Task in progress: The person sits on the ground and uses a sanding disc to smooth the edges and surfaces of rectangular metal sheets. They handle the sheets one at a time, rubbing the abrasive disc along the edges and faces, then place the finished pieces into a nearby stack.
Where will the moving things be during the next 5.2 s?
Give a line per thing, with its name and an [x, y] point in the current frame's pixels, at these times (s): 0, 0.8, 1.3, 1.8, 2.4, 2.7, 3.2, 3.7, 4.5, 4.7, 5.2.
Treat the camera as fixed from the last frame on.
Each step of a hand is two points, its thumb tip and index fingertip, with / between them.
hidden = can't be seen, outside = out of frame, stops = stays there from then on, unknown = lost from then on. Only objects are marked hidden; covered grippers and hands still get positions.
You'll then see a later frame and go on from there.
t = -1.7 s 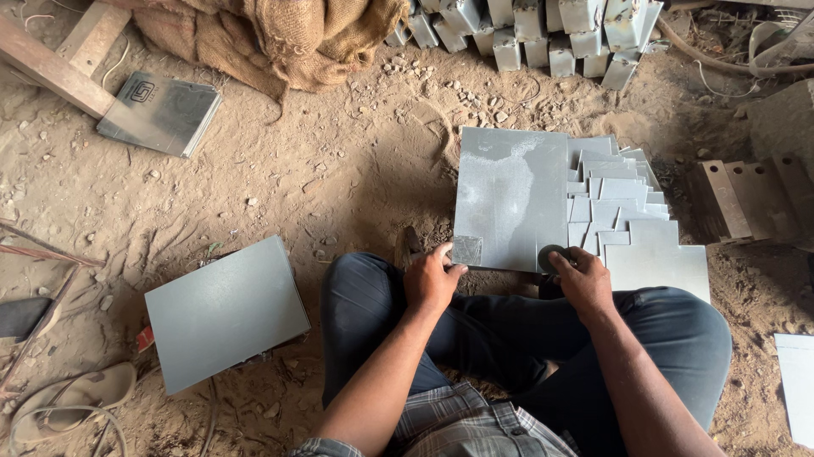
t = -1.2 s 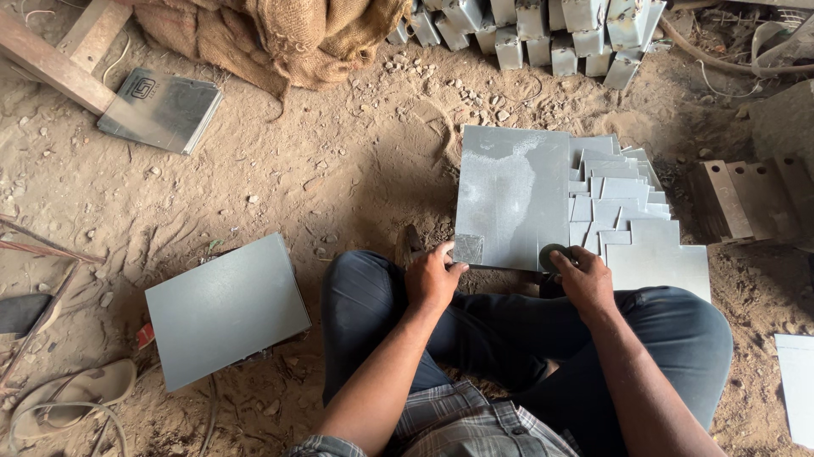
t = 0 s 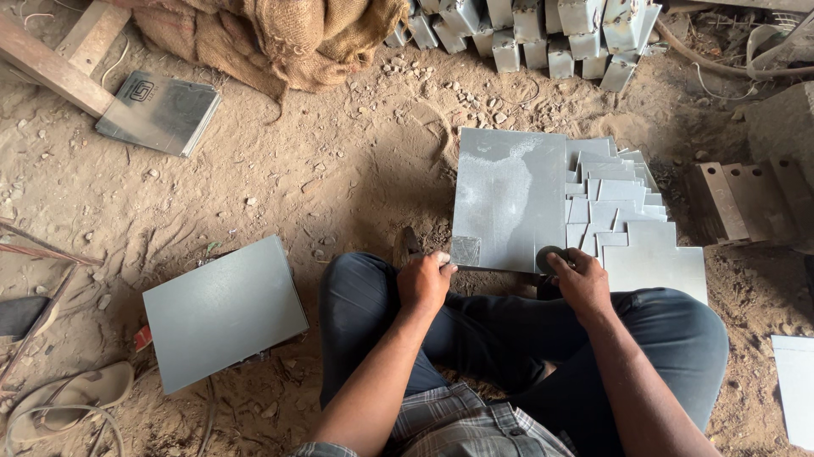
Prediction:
rectangular metal sheet with a whitish stain: [510, 199] [513, 199] [514, 200] [483, 199] [484, 193] [486, 189] stops
small dark sanding disc: [551, 260] [556, 259] [556, 262] [563, 247] [509, 257] [485, 254] [481, 251] [475, 227] [484, 252] [478, 226] [477, 235]
left hand: [456, 265]/[448, 260] [446, 232]/[448, 245] [476, 240]/[477, 240] [453, 245]/[463, 248] [456, 236]/[467, 244] [458, 236]/[466, 242] [460, 231]/[467, 240] [460, 233]/[470, 238] [463, 232]/[472, 240] [461, 234]/[469, 235] [460, 235]/[466, 234]
right hand: [550, 256]/[555, 260] [554, 255]/[562, 257] [554, 256]/[564, 257] [564, 246]/[576, 237] [506, 262]/[510, 256] [477, 258]/[488, 237] [475, 256]/[481, 234] [468, 232]/[475, 211] [479, 249]/[481, 236] [476, 224]/[477, 211] [474, 232]/[477, 219]

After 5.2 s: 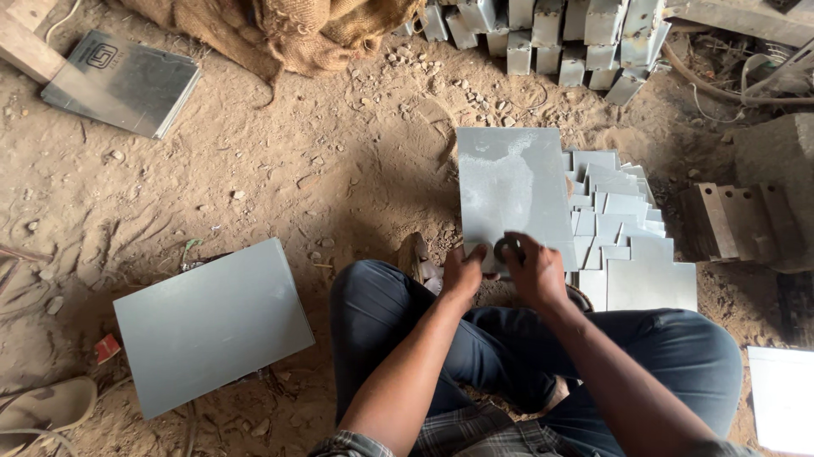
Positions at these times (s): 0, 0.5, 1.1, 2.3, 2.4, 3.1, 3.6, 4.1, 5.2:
small dark sanding disc: [509, 250] [509, 249] [519, 266] [509, 240] [509, 259] [528, 269] [509, 229] [499, 229] [499, 228]
right hand: [507, 247]/[509, 233] [508, 247]/[510, 231] [515, 266]/[522, 246] [505, 241]/[508, 222] [505, 262]/[509, 241] [523, 281]/[528, 260] [504, 234]/[514, 231] [491, 234]/[498, 230] [488, 234]/[497, 230]

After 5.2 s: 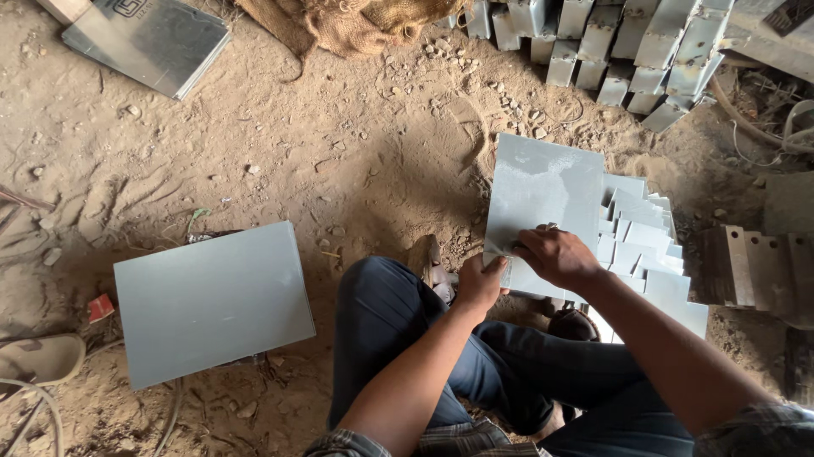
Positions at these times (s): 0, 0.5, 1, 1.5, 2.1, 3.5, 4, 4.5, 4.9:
small dark sanding disc: [519, 245] [512, 243] [493, 241] [503, 241] [501, 242] [526, 270] [550, 313] [548, 306] [561, 301]
small square metal piece: [497, 268] [497, 266] [496, 264] [497, 265] [496, 264] [499, 269] [497, 261] [482, 259] [459, 247]
left hand: [503, 255]/[507, 263] [504, 257]/[506, 263] [502, 255]/[507, 265] [504, 255]/[506, 267] [502, 255]/[508, 267] [505, 257]/[509, 264] [512, 265]/[515, 264] [496, 275]/[486, 268] [476, 259]/[469, 249]
right hand: [508, 250]/[517, 247] [509, 249]/[514, 244] [493, 245]/[499, 241] [499, 246]/[503, 241] [497, 245]/[502, 244] [527, 281]/[530, 274] [548, 315]/[536, 312] [553, 299]/[546, 292] [571, 294]/[554, 295]

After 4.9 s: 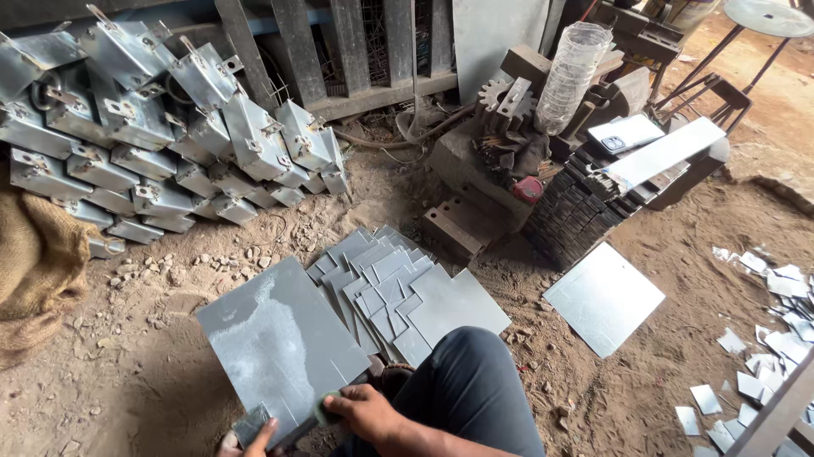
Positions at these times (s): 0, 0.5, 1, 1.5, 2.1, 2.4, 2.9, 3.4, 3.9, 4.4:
rectangular metal sheet with a whitish stain: [282, 349] [273, 368] [266, 373] [281, 364] [287, 346] stops
small dark sanding disc: [329, 408] [350, 375] [340, 381] [373, 342] [381, 328] stops
small square metal piece: [252, 427] [300, 443] [195, 413] [224, 433] [229, 430] [226, 432] [250, 423] [252, 426] stops
left hand: [276, 420]/[266, 416] [310, 402]/[304, 398] [196, 409]/[191, 409] [222, 428]/[224, 421] [232, 426]/[234, 423] [242, 429]/[218, 433] [247, 430]/[217, 427] [240, 436]/[241, 437] [279, 451]/[242, 446] [271, 441]/[239, 436]
right hand: [328, 398]/[326, 405] [350, 364]/[347, 370] [341, 373]/[340, 375] [379, 333]/[372, 333] [385, 324]/[380, 320] [383, 328]/[380, 323] stops

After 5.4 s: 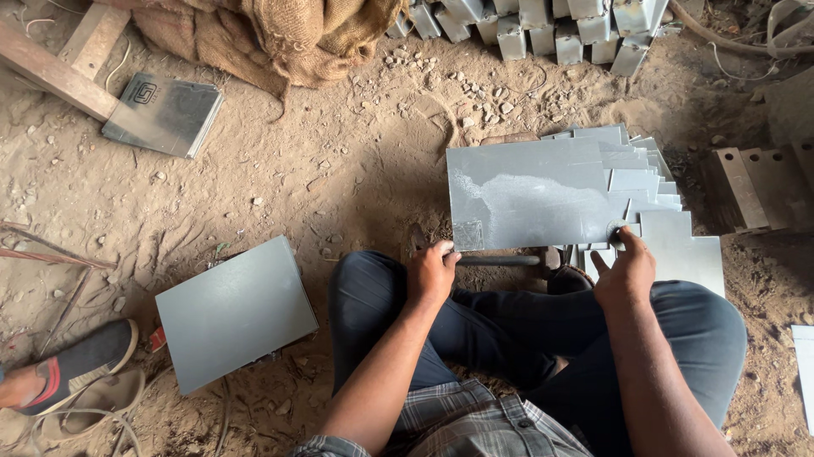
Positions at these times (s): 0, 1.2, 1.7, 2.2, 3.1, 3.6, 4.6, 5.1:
small dark sanding disc: [618, 236] [617, 238] [618, 237] [619, 238] [621, 234] [545, 250] [494, 249] [494, 250]
left hand: [459, 252]/[452, 244] [473, 256]/[448, 223] [472, 256]/[448, 223] [473, 256]/[449, 224] [475, 237]/[455, 228] [467, 231]/[477, 236] [471, 231]/[481, 240] [472, 231]/[482, 241]
right hand: [626, 232]/[623, 225] [625, 234]/[622, 229] [626, 234]/[621, 231] [627, 234]/[622, 230] [629, 234]/[625, 226] [544, 249]/[546, 249] [491, 245]/[504, 257] [487, 249]/[504, 257]

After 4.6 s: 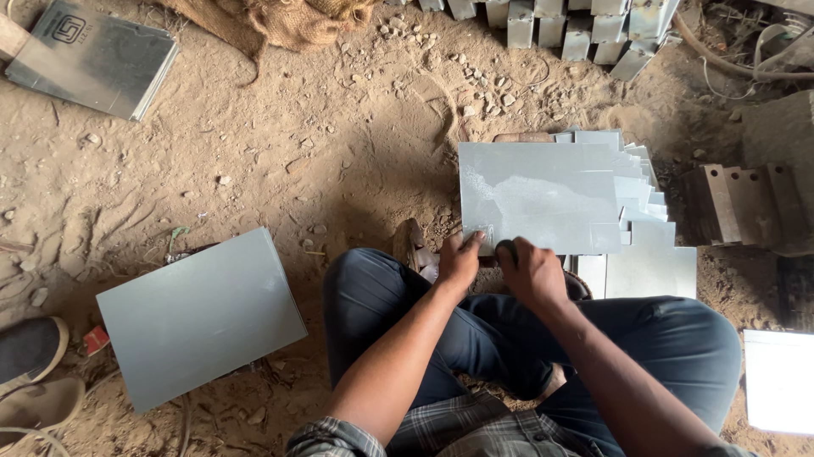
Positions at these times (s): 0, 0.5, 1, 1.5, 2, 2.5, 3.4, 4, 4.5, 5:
small dark sanding disc: [506, 253] [509, 254] [510, 257] [508, 256] [509, 250] [510, 254] [514, 213] [479, 215] [468, 217] [461, 218]
right hand: [504, 248]/[515, 261] [502, 253]/[518, 262] [503, 255]/[518, 265] [502, 253]/[517, 261] [503, 248]/[516, 257] [506, 251]/[518, 257] [507, 216]/[513, 212] [479, 221]/[485, 217] [465, 222]/[465, 216] [458, 222]/[456, 216]

